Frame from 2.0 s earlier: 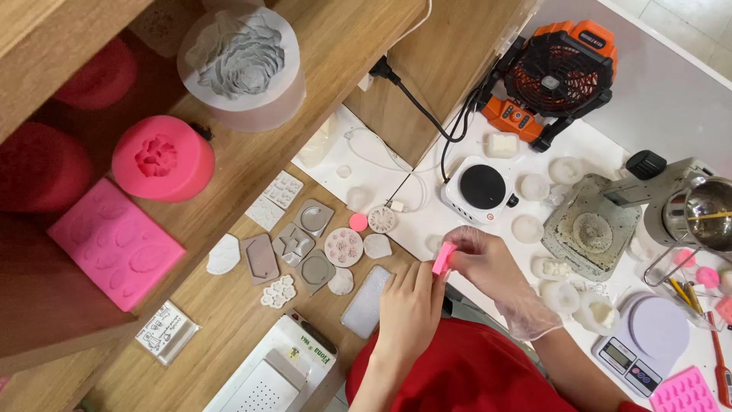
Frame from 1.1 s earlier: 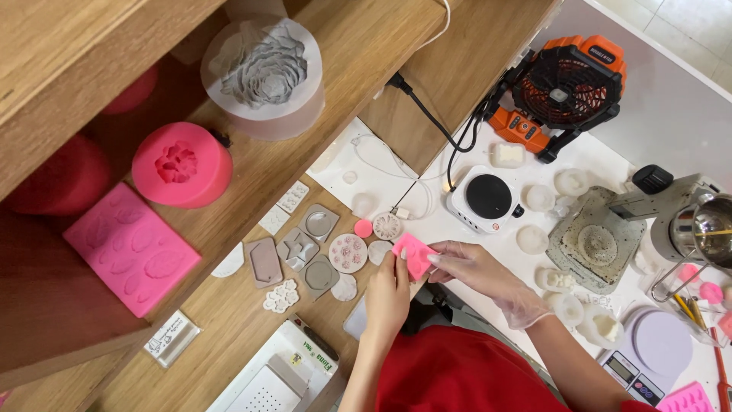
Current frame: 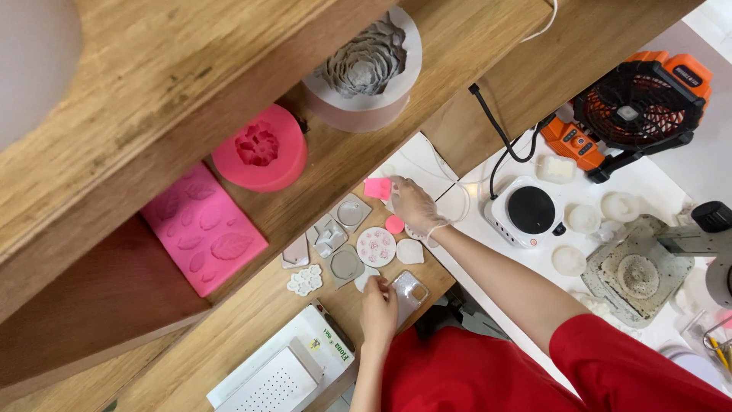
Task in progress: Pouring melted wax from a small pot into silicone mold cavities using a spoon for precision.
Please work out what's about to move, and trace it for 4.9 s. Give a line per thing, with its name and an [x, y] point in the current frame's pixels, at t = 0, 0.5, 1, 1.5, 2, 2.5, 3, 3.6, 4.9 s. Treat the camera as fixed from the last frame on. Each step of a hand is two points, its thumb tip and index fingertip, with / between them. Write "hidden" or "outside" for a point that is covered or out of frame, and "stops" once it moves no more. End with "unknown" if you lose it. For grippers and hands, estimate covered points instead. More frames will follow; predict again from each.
round white rose-pattern mold: [375, 246] [380, 241] [391, 250] [550, 294] [589, 331] [583, 335] [568, 288] [559, 297] [543, 316]
left hand: [391, 290]/[385, 283] [386, 262]/[358, 233] [385, 256]/[368, 241] [523, 303]/[505, 245] [539, 328]/[513, 256] [536, 333]/[510, 265] [532, 303]/[524, 250] [524, 308]/[509, 243] [525, 320]/[482, 250]
right hand: [395, 195]/[390, 178] [440, 262]/[432, 246] [446, 255]/[443, 239] [571, 270]/[551, 275] [614, 303]/[578, 298] [613, 311]/[572, 294] [569, 311]/[557, 272] [572, 317]/[551, 279] [542, 280]/[527, 263]

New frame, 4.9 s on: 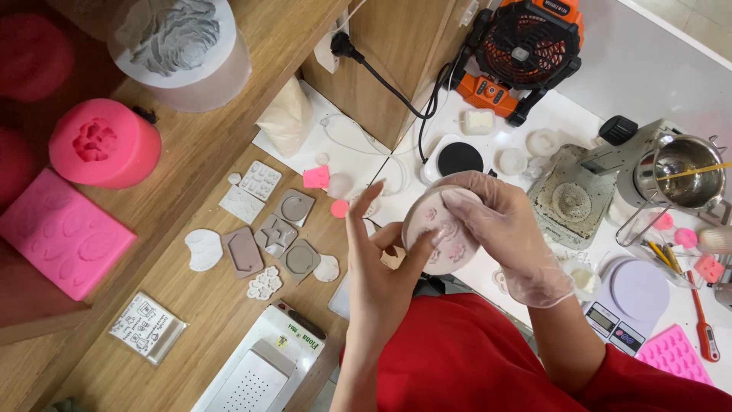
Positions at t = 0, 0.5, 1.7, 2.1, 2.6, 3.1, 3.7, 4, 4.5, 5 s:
round white rose-pattern mold: [444, 230] [423, 233] [339, 218] [337, 228] [327, 211] stops
gray octagon-cavity mold: [300, 259] [300, 259] [309, 245] [296, 228] [328, 245] [323, 230] [303, 253] [304, 256] [344, 267] [312, 266]
gray star-shaped mold: [274, 235] [274, 235] [274, 235] [274, 235] [274, 235] [274, 235] [274, 235] [274, 235] [274, 235] [290, 216]
left hand: [435, 241]/[384, 188] [377, 221]/[391, 213] [309, 252]/[301, 250] [299, 240]/[288, 232] [326, 254]/[336, 250] [340, 255]/[317, 212] [335, 253]/[320, 214] [318, 239]/[324, 208] [296, 247]/[275, 229] [291, 221]/[278, 216]
right hand: [451, 201]/[437, 191] [431, 195]/[425, 204] [338, 217]/[336, 202] [335, 219]/[325, 208] [372, 217]/[359, 204] [360, 265]/[350, 256] [403, 211]/[408, 171] [386, 227]/[374, 221] [377, 255]/[382, 247] [350, 264]/[352, 258]

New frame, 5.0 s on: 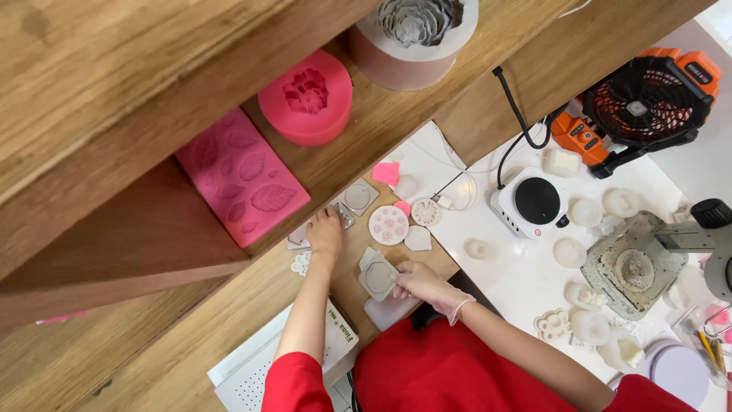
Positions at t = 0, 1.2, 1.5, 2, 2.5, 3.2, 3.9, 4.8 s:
gray octagon-cavity mold: [379, 276] [343, 272] [343, 272] [343, 272] [343, 272] hidden hidden hidden
gray star-shaped mold: [342, 215] [388, 288] [388, 281] [392, 271] [368, 257] [353, 255] stops
white square bow-pattern mold: [338, 178] [338, 178] [338, 178] hidden hidden hidden hidden [450, 200]
left hand: [341, 220]/[330, 211] [369, 281]/[380, 270] [374, 277]/[380, 263] [385, 257]/[392, 264] [369, 255]/[360, 250] [341, 189]/[334, 175] [346, 170]/[335, 158] [437, 213]/[414, 165]
right hand: [396, 279]/[395, 273] [376, 259]/[368, 257] [392, 242]/[380, 238] [395, 251]/[385, 265] [389, 255]/[385, 253] [445, 242]/[433, 247] [469, 253]/[453, 257] [507, 234]/[483, 229]

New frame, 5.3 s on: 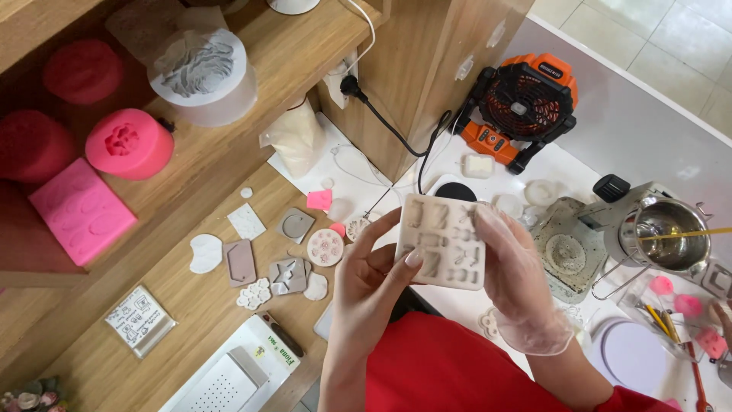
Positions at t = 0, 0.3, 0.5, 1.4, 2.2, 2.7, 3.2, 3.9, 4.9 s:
white square bow-pattern mold: [441, 241] [483, 245] [495, 246] [533, 216] [497, 201] [477, 201] [541, 213] [507, 214] [488, 243]
left hand: [417, 259]/[405, 213] [440, 257]/[446, 226] [449, 251]/[458, 221] [495, 225]/[525, 218] [442, 197]/[493, 193] [432, 179]/[470, 145] [482, 207]/[501, 194] [466, 203]/[482, 202] [460, 204]/[474, 219]
right hand: [481, 217]/[462, 218] [531, 224]/[502, 219] [548, 230]/[512, 219] [520, 267]/[544, 261] [474, 310]/[479, 231] [543, 329]/[534, 363] [579, 188]/[570, 187] [574, 174]/[567, 158] [477, 201]/[482, 202]

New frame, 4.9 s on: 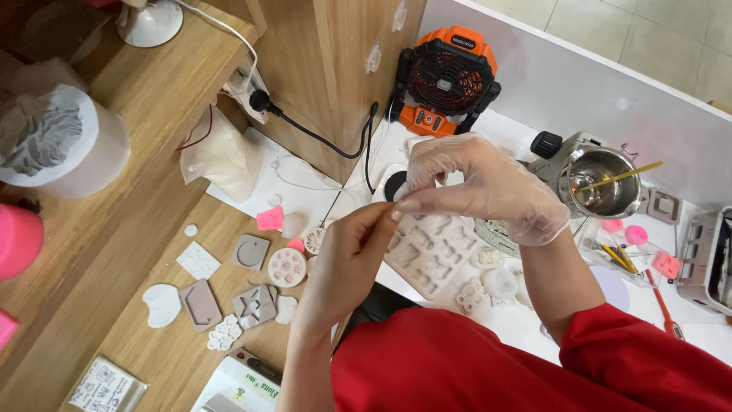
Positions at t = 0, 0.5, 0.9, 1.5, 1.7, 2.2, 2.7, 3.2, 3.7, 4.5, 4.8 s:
white square bow-pattern mold: [429, 246] [419, 212] [386, 148] [182, 44] [167, 40] [197, 29] [233, 22] [298, 55] [480, 153] outside outside
left hand: [391, 213]/[411, 223] [379, 183]/[401, 192] [350, 101]/[350, 85] [58, 50]/outside [132, 83]/[121, 32] [160, 64]/[162, 28] [196, 57]/[201, 23] [257, 83]/[238, 28] [462, 182]/[436, 101] [720, 304]/outside [706, 307]/outside
right hand: [406, 207]/[413, 206] [481, 76]/[456, 84] [413, 226]/[380, 126] [239, 127]/outside [212, 110]/outside [239, 100]/outside [275, 95]/outside [338, 117]/outside [513, 145]/[513, 104] outside outside

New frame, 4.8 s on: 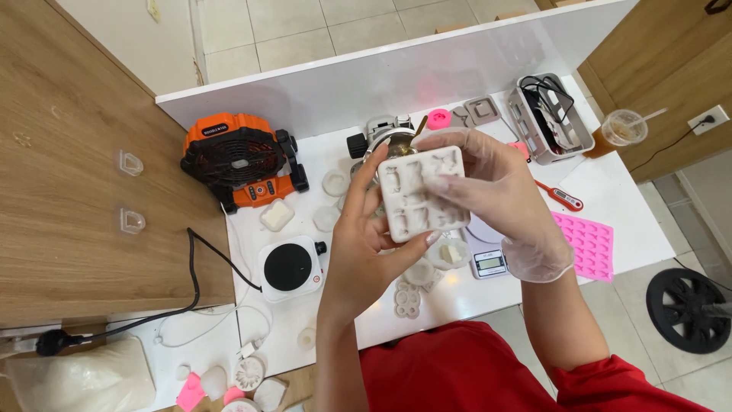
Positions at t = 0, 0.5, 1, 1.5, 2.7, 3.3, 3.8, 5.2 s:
white square bow-pattern mold: [424, 193] [406, 210] [401, 219] [411, 220] [367, 295] [412, 276] [494, 236] [532, 207]
left hand: [427, 247]/[383, 150] [380, 251]/[365, 168] [361, 263]/[362, 176] [307, 241]/[322, 265] [392, 332]/[331, 264] [437, 314]/[376, 240] [519, 264]/[458, 209] [474, 252]/[463, 234]
right hand: [434, 189]/[422, 148] [415, 199]/[409, 168] [411, 203]/[408, 176] [416, 204]/[416, 176] [373, 292]/[373, 239] [442, 270]/[431, 259] [519, 233]/[503, 226] [542, 212]/[530, 212]

